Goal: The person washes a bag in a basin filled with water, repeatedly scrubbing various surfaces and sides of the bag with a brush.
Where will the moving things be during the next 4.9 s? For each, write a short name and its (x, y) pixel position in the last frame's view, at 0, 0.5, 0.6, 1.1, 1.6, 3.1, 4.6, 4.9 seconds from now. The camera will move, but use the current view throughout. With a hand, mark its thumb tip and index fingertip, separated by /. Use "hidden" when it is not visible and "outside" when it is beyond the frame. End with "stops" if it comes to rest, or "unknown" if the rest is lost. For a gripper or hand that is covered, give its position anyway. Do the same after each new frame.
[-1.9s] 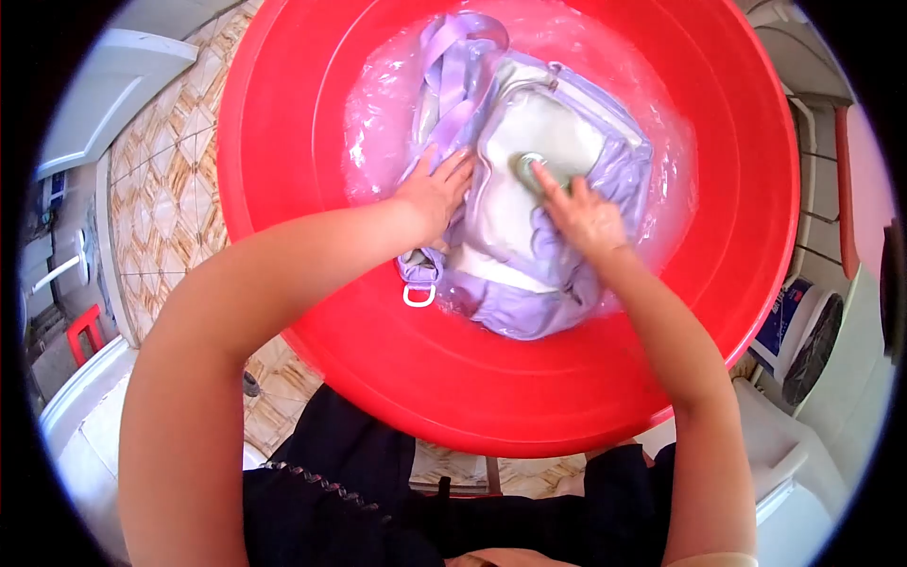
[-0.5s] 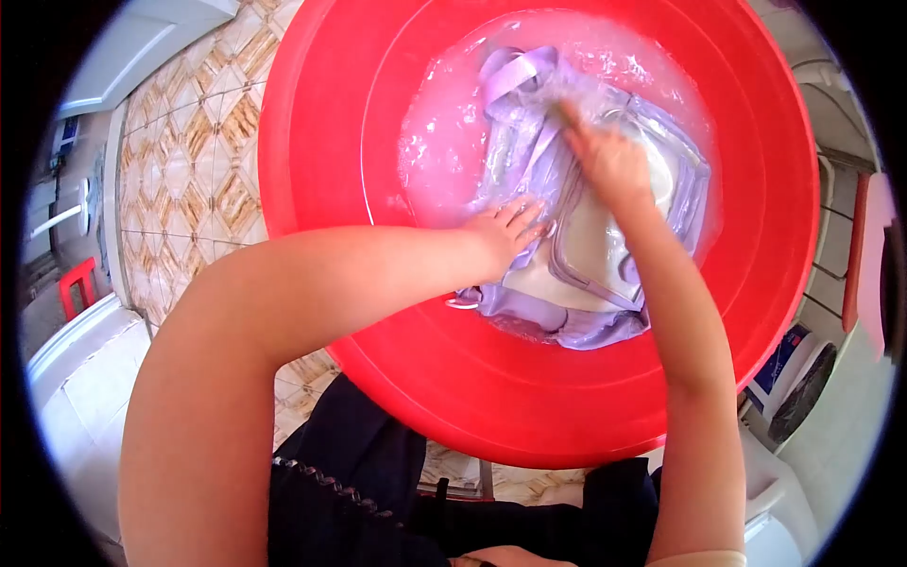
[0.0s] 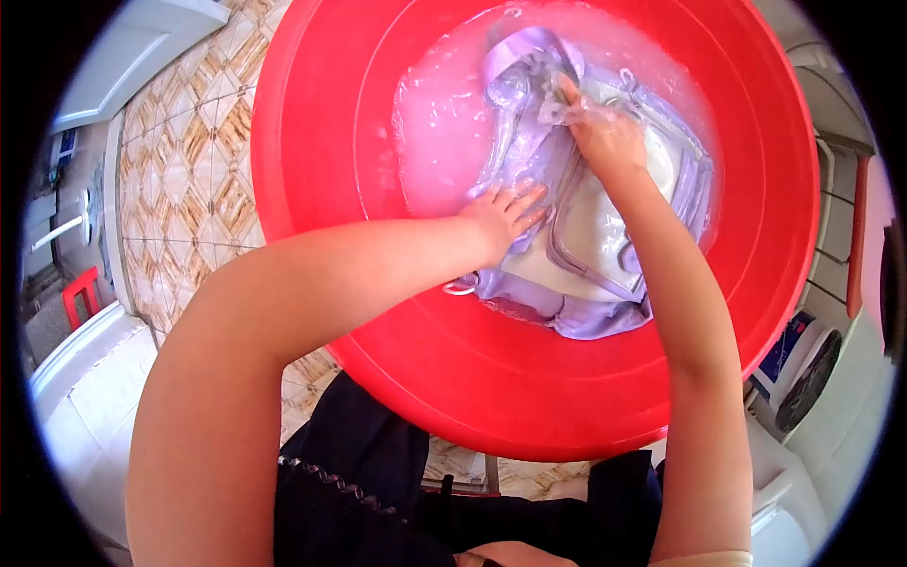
purple and white bag: (588, 198) (586, 198) (582, 197) (579, 195) (568, 203) (572, 192) (584, 228) (585, 223)
olive green scrub brush: (567, 102) (565, 92) (593, 107) (682, 147) (640, 102) (545, 46) (585, 90) (605, 93)
left hand: (498, 246)/(539, 210) (503, 247)/(543, 200) (527, 224)/(546, 169) (547, 157)/(553, 137) (516, 316)/(549, 293) (518, 314)/(545, 293) (538, 222)/(560, 188) (539, 222)/(555, 184)
right hand: (567, 127)/(557, 91) (573, 112)/(577, 83) (596, 119)/(606, 93) (681, 143)/(701, 136) (628, 118)/(640, 90) (539, 65)/(557, 47) (599, 113)/(605, 80) (599, 115)/(612, 85)

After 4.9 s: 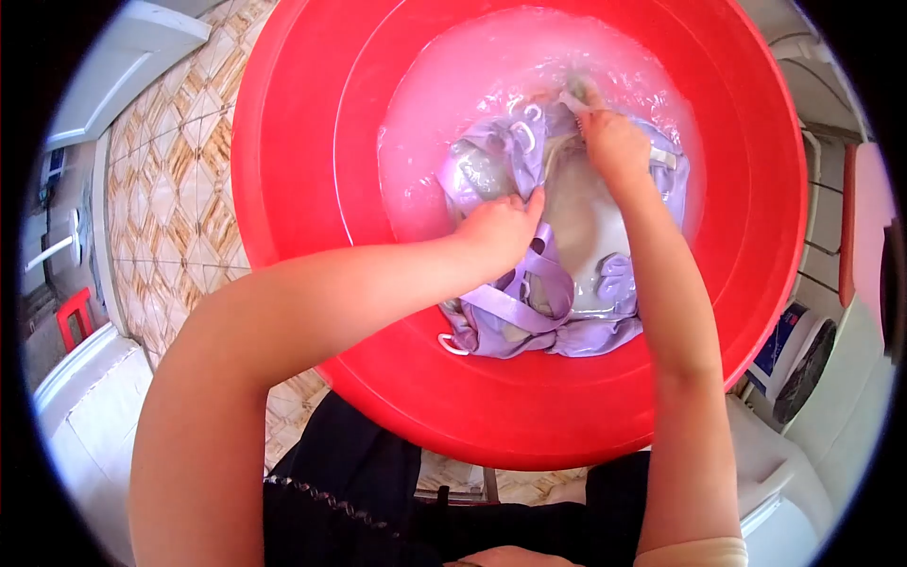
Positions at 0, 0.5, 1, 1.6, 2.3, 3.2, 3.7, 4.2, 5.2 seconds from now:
purple and white bag: (564, 230) (555, 234) (550, 227) (543, 218) (541, 222) (538, 219) (546, 213) stops
olive green scrub brush: (580, 96) (571, 135) (561, 127) (603, 97) (478, 131) (510, 123) (477, 159) (478, 154) (526, 121)
left hand: (517, 231)/(533, 192) (505, 201)/(519, 147) unknown
right hand: (574, 120)/(587, 88) (579, 162)/(592, 127) (572, 150)/(575, 121) (598, 111)/(609, 86) (501, 145)/(506, 113) (521, 150)/(521, 114) (489, 188)/(484, 143) (476, 178)/(478, 139) (527, 149)/(530, 109)

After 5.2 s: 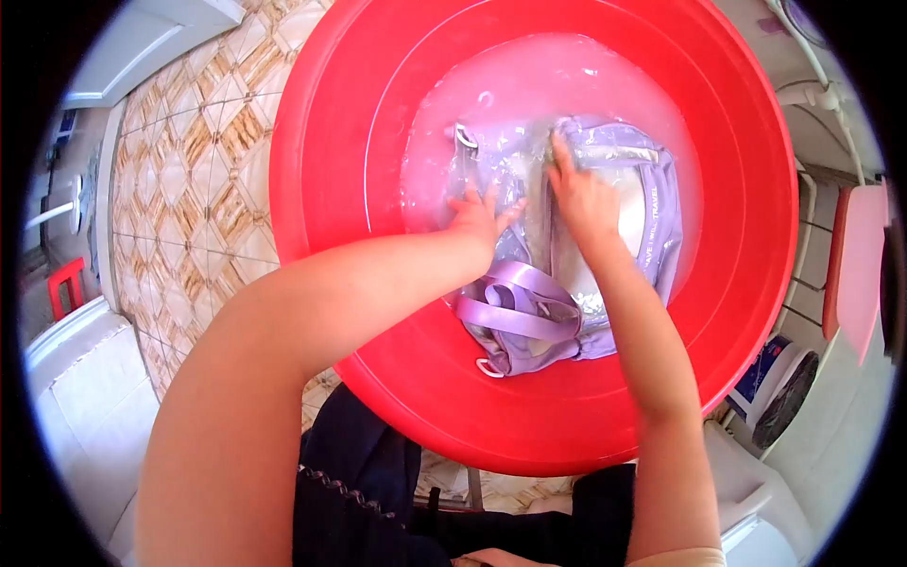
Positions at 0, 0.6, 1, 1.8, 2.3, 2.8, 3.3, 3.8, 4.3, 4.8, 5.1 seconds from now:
purple and white bag: (560, 237) (559, 236) (584, 235) (596, 249) (588, 245) (589, 244) (589, 238) (587, 233) (589, 235) (583, 244) (579, 250)
olive green scrub brush: (553, 152) (638, 176) (559, 153) (607, 145) (570, 158) (565, 166) (564, 171) (549, 157) (512, 181) (620, 129) (531, 190)
left hand: (463, 247)/(518, 206) (472, 246)/(501, 208) (531, 329)/(519, 295) (501, 280)/(533, 235) (496, 272)/(523, 232) (495, 265)/(527, 231) (494, 254)/(528, 226) (482, 296)/(511, 251) (481, 284)/(506, 243) unknown
right hand: (551, 177)/(558, 140) (620, 194)/(636, 159) (565, 182)/(572, 143) (596, 171)/(607, 137) (570, 185)/(585, 148) (569, 184)/(583, 149) (562, 192)/(564, 153) (557, 181)/(555, 151) (522, 205)/(509, 165) (604, 137)/(619, 112) (537, 238)/(536, 199)

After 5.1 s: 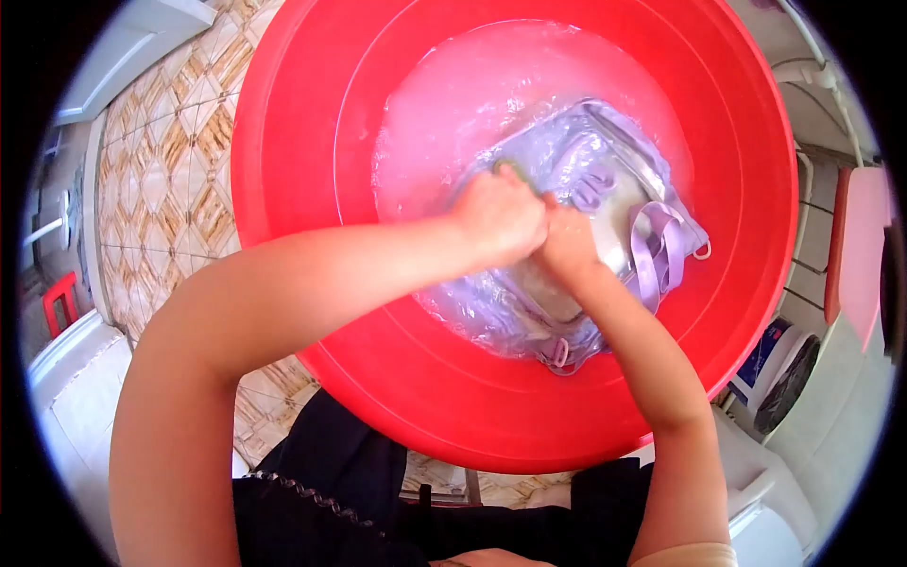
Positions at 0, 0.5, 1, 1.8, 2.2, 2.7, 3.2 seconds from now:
purple and white bag: (567, 234) (560, 234) (562, 227) (570, 227) (575, 231) (579, 241) (531, 244)
olive green scrub brush: (513, 173) (532, 149) (509, 138) (615, 124) (636, 152) (633, 238) (569, 237)
left hand: (531, 259)/(518, 223) (477, 246)/(503, 197) (457, 266)/(499, 216) (451, 257)/(499, 205) (491, 234)/(502, 173) (557, 239)/(528, 225) (561, 205)/(521, 163)
right hand: (522, 223)/(519, 182) (537, 177)/(540, 130) (524, 156)/(523, 111) (609, 125)/(615, 110) (628, 173)/(645, 147) (609, 249)/(629, 259) (546, 255)/(547, 239)

